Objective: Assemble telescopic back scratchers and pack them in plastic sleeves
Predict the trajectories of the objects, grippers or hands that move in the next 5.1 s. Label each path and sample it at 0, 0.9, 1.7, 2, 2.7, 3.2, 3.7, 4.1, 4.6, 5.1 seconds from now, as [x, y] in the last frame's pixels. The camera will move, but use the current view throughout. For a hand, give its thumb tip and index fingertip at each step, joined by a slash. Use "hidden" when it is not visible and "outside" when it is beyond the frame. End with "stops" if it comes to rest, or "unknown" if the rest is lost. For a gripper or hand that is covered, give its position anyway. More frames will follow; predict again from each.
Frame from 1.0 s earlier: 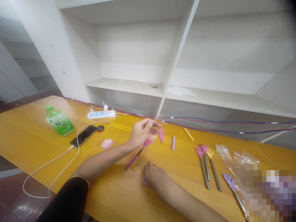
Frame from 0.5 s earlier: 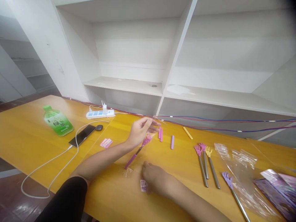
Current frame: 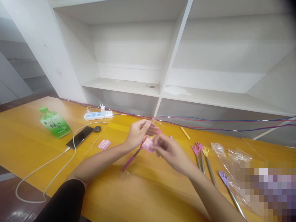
pink back scratcher in a clear sleeve: [137, 152] [138, 153] [139, 157] [138, 157] [139, 156] [139, 156] [161, 133] [164, 135] stops
pink label card: [148, 145] [160, 129] [159, 132] [157, 134] [153, 134] [155, 133] [186, 116] [189, 121] [190, 118] [194, 120]
left hand: [152, 121]/[154, 127] [155, 124]/[157, 130] [156, 127]/[159, 133] [157, 128]/[160, 135] [155, 125]/[158, 131] [154, 124]/[157, 130] [162, 136]/[161, 134] [162, 139]/[157, 144] stops
right hand: [151, 148]/[156, 149] [165, 131]/[167, 131] [167, 133]/[166, 136] [164, 136]/[163, 137] [157, 138]/[157, 130] [138, 153]/[141, 152] [163, 130]/[163, 133] [185, 121]/[186, 110] [189, 124]/[182, 117] [189, 121]/[201, 109]

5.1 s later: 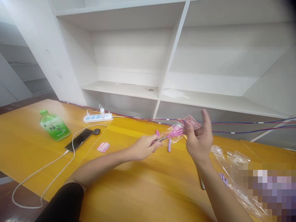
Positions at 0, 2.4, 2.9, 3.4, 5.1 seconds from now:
pink-clawed telescopic back scratcher: [202, 184] [202, 184] [202, 184] hidden [162, 153]
pink handle grip: [158, 140] [158, 140] [158, 140] [158, 140] [149, 158]
left hand: [161, 143]/[156, 147] [173, 192]/[176, 187] [172, 194]/[175, 189] [172, 195]/[176, 191] [151, 155]/[154, 158]

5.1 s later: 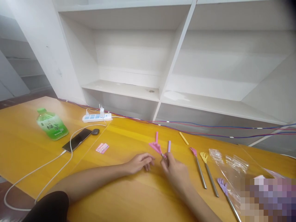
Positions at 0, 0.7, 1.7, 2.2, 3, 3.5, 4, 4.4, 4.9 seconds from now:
pink-clawed telescopic back scratcher: [164, 157] [175, 156] [176, 156] [176, 157] [177, 158] [179, 163] [180, 163] [181, 159] [180, 155]
left hand: [151, 158]/[154, 161] [151, 158]/[154, 158] [151, 158]/[155, 156] stops
right hand: [162, 160]/[164, 159] [173, 153]/[165, 159] [174, 152]/[167, 157] [172, 154]/[166, 157] [171, 155]/[165, 158] [170, 160]/[163, 160] [169, 159]/[161, 159] [173, 155]/[168, 154] [210, 147]/[201, 149]

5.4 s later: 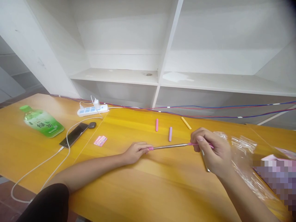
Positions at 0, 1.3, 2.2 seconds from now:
pink-clawed telescopic back scratcher: [179, 146] [162, 149] [161, 144]
right hand: [198, 137]/[196, 146] [169, 145]/[171, 152] [167, 145]/[168, 148]

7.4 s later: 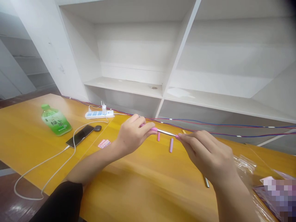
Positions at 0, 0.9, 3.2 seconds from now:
pink-clawed telescopic back scratcher: [168, 133] [170, 134] [205, 119]
pink handle grip: [153, 129] [152, 130] [109, 101]
left hand: [156, 131]/[151, 128] [156, 133]/[150, 130] [113, 105]/[111, 100]
right hand: [185, 138]/[181, 140] [185, 137]/[182, 134] unknown

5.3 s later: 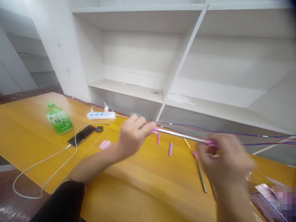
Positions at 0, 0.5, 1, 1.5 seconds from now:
pink-clawed telescopic back scratcher: [183, 136] [175, 141] [175, 146] [169, 142]
pink handle grip: [154, 129] [152, 133] [156, 139] [155, 134]
left hand: [153, 126]/[150, 126] [159, 134]/[156, 134] [163, 139]/[160, 139] [160, 137]/[156, 135]
right hand: [201, 137]/[204, 143] [189, 143]/[193, 152] [185, 147]/[188, 153] [180, 150]/[177, 152]

